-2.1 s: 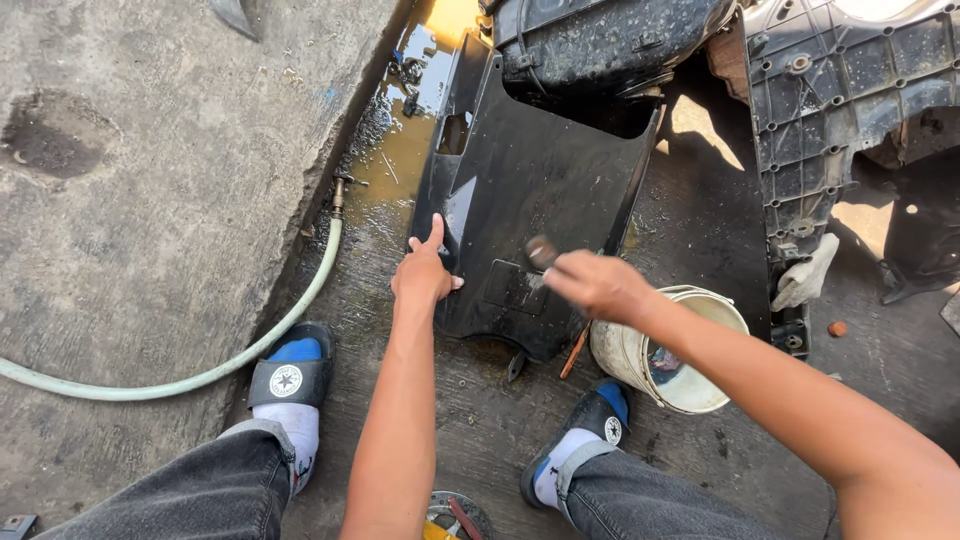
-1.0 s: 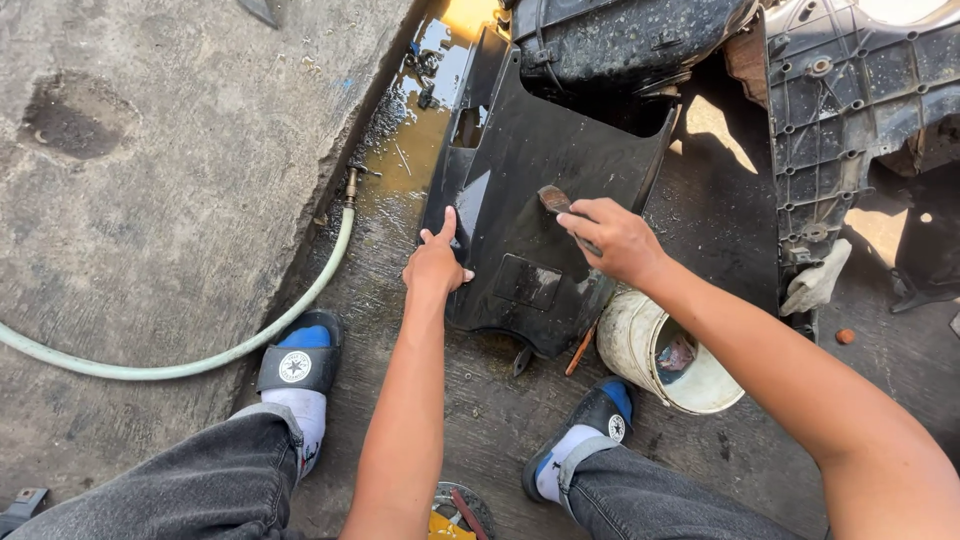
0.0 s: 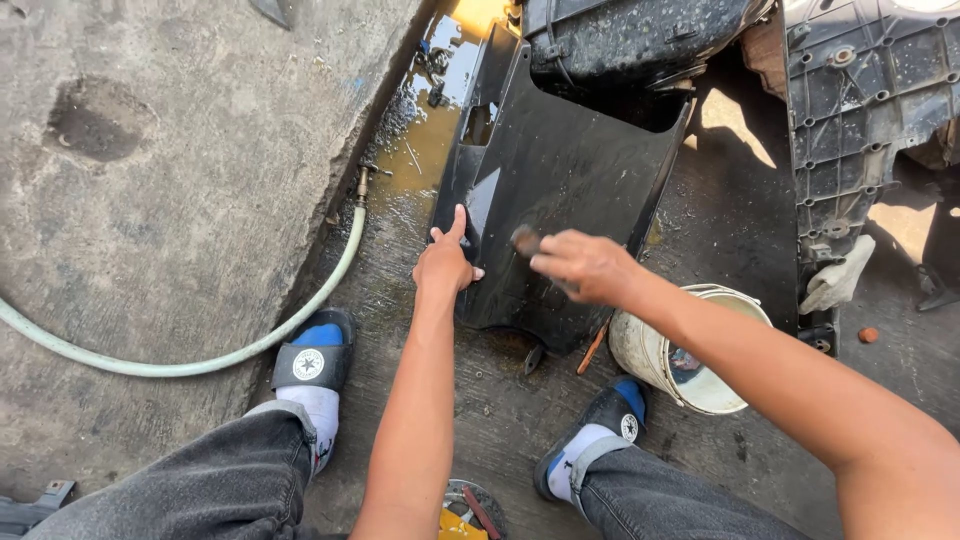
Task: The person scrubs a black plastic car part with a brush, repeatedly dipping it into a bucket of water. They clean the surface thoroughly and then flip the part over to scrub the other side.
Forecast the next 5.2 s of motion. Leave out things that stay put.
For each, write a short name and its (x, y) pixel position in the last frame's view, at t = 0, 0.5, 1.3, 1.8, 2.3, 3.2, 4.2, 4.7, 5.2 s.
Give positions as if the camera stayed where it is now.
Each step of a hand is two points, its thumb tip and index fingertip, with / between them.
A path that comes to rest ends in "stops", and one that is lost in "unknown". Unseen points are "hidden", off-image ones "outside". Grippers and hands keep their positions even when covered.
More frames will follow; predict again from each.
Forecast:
dark-handled paintbrush: (540, 252) (560, 270) (543, 238) (697, 240) (685, 333) (603, 252) (591, 253) (592, 228) (595, 207)
right hand: (551, 264)/(532, 260) (565, 283)/(561, 279) (538, 247)/(537, 245) (697, 236)/(691, 239) (668, 335)/(669, 336) (604, 264)/(596, 253) (592, 262)/(586, 258) (595, 238)/(588, 230) (597, 217)/(592, 209)

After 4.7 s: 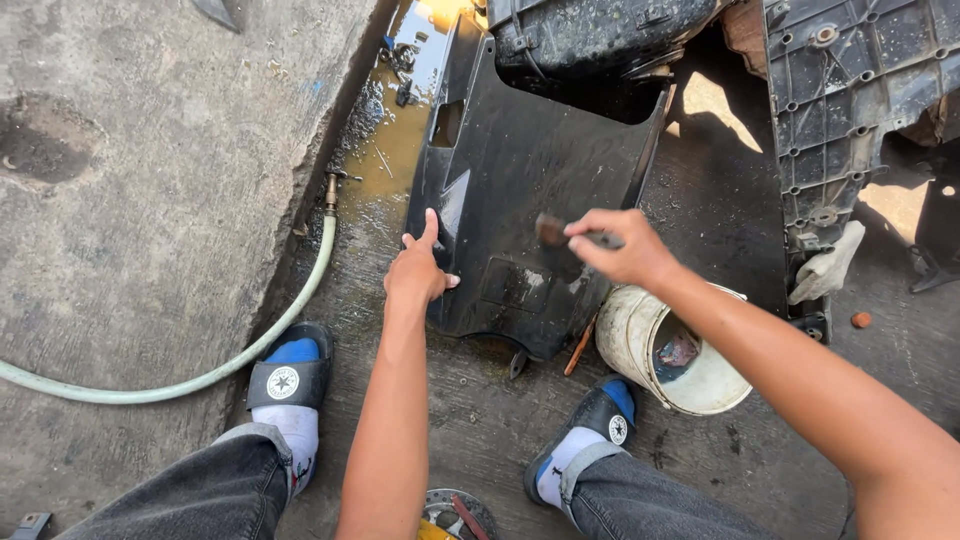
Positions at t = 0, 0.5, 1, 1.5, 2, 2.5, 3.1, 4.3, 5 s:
dark-handled paintbrush: (573, 234) (575, 212) (539, 250) (600, 223) (608, 243) (607, 268) (615, 280) (607, 237) (601, 230)
right hand: (576, 244)/(569, 236) (577, 223)/(571, 215) (546, 259)/(536, 251) (603, 232)/(595, 220) (612, 251)/(606, 240) (610, 277)/(601, 270) (618, 288)/(608, 282) (616, 248)/(604, 244) (603, 245)/(597, 241)

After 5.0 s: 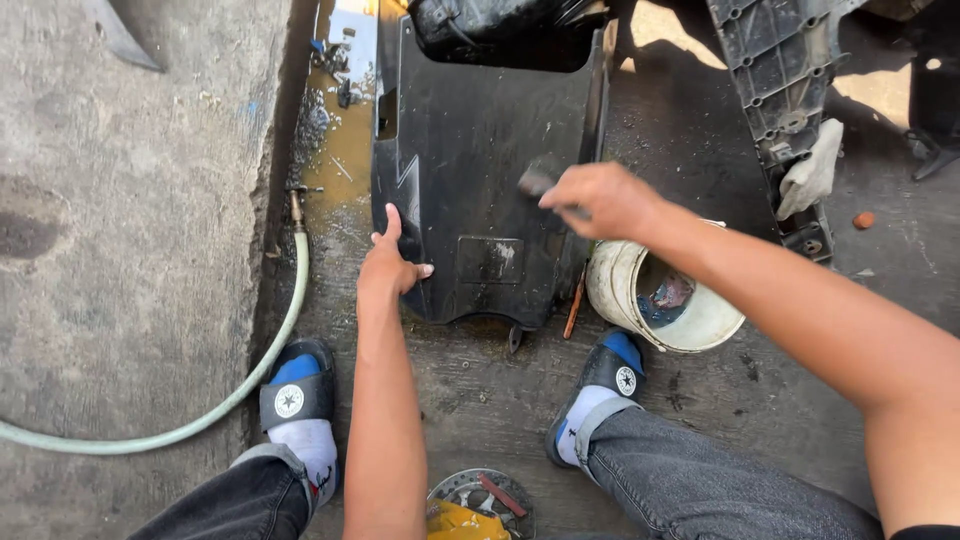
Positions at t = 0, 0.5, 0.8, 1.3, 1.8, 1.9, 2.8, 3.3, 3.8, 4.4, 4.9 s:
dark-handled paintbrush: (554, 195) (700, 269) (659, 286) (630, 105) (610, 96) (597, 127) (589, 102) (602, 122) (607, 123) (593, 144) (557, 165)
left hand: (426, 270)/(388, 209) (455, 249)/(417, 193) (500, 258)/(460, 186) (505, 259)/(462, 188) (502, 256)/(461, 187) stops
right hand: (559, 209)/(552, 206) (699, 285)/(689, 281) (648, 290)/(647, 292) (635, 119)/(627, 105) (615, 112)/(607, 95) (606, 136)/(594, 123) (593, 118)/(585, 104) (608, 140)/(600, 128) (608, 142)/(605, 129) (595, 162)/(593, 152) (564, 184)/(563, 172)

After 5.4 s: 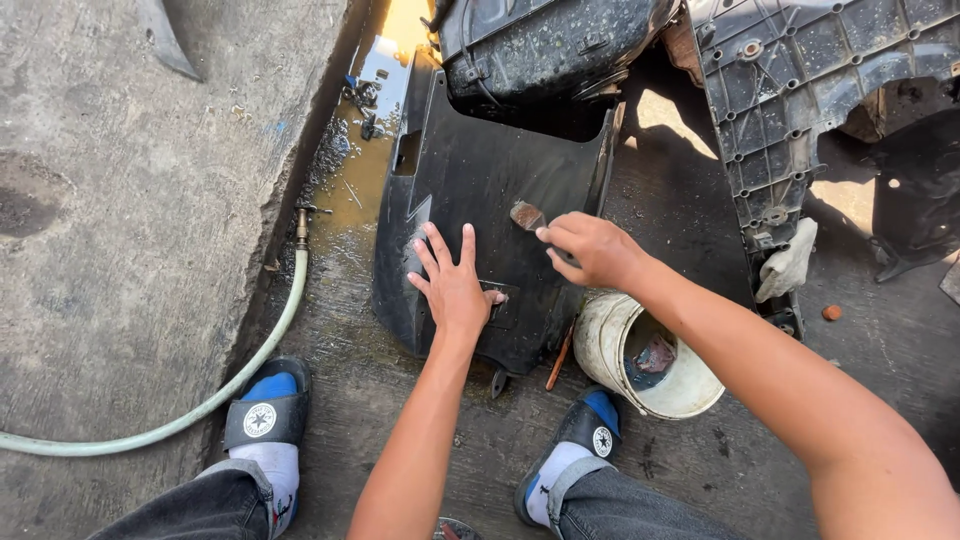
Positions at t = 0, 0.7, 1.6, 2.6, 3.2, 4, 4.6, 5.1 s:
dark-handled paintbrush: (543, 233) (535, 169) (621, 142) (573, 307) (568, 371) (566, 362) (522, 359) (522, 359)
orange toothbrush: (559, 360) (559, 360) (559, 360) hidden hidden (573, 358) (707, 295) (618, 289)
left hand: (497, 299)/(466, 228) (498, 302)/(466, 230) (497, 303)/(465, 232) (550, 411)/(545, 415) (538, 380)/(537, 389) (542, 390)/(535, 397) (614, 292)/(583, 269) (336, 256)/(355, 181)
right hand: (550, 250)/(547, 237) (532, 193)/(530, 171) (619, 158)/(623, 140) (555, 338)/(566, 316) (551, 391)/(565, 375) (555, 379)/(561, 368) (750, 312)/(745, 316) (626, 296)/(620, 290)

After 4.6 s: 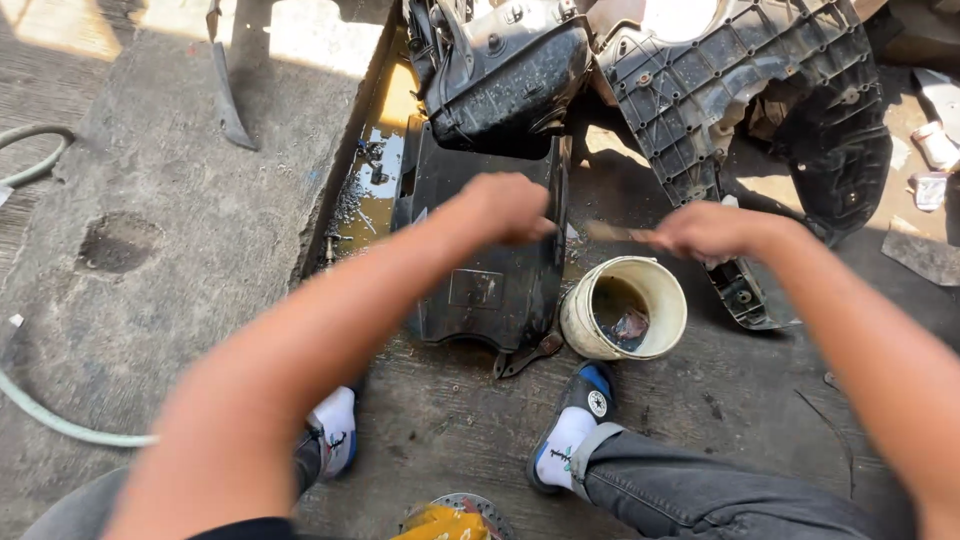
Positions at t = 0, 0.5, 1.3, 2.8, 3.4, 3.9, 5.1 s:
orange toothbrush: (627, 234) (580, 267) (483, 149) (484, 157) (479, 180) (495, 147) (473, 189)
left hand: (543, 229)/(521, 220) (339, 249)/(350, 191) (390, 261)/(397, 188) stops
right hand: (665, 243)/(665, 250) (588, 273)/(585, 271) (504, 164)/(505, 161) (497, 168)/(508, 174) (500, 178)/(509, 192) (509, 158)/(520, 170) (489, 196)/(503, 208)

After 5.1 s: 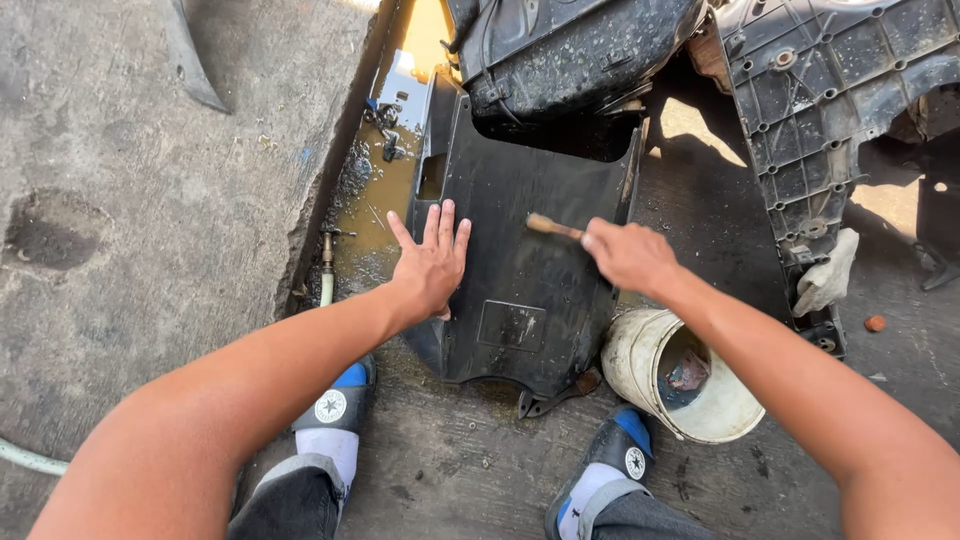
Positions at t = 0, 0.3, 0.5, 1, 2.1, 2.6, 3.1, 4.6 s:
orange toothbrush: (566, 231) (559, 252) (553, 259) (544, 271) (558, 210) (532, 212) (523, 195) (644, 184)
right hand: (586, 242)/(599, 253) (583, 258)/(594, 265) (579, 267)/(588, 271) (566, 278)/(574, 285) (579, 221)/(594, 229) (553, 224)/(570, 230) (545, 208)/(562, 216) (661, 203)/(665, 216)

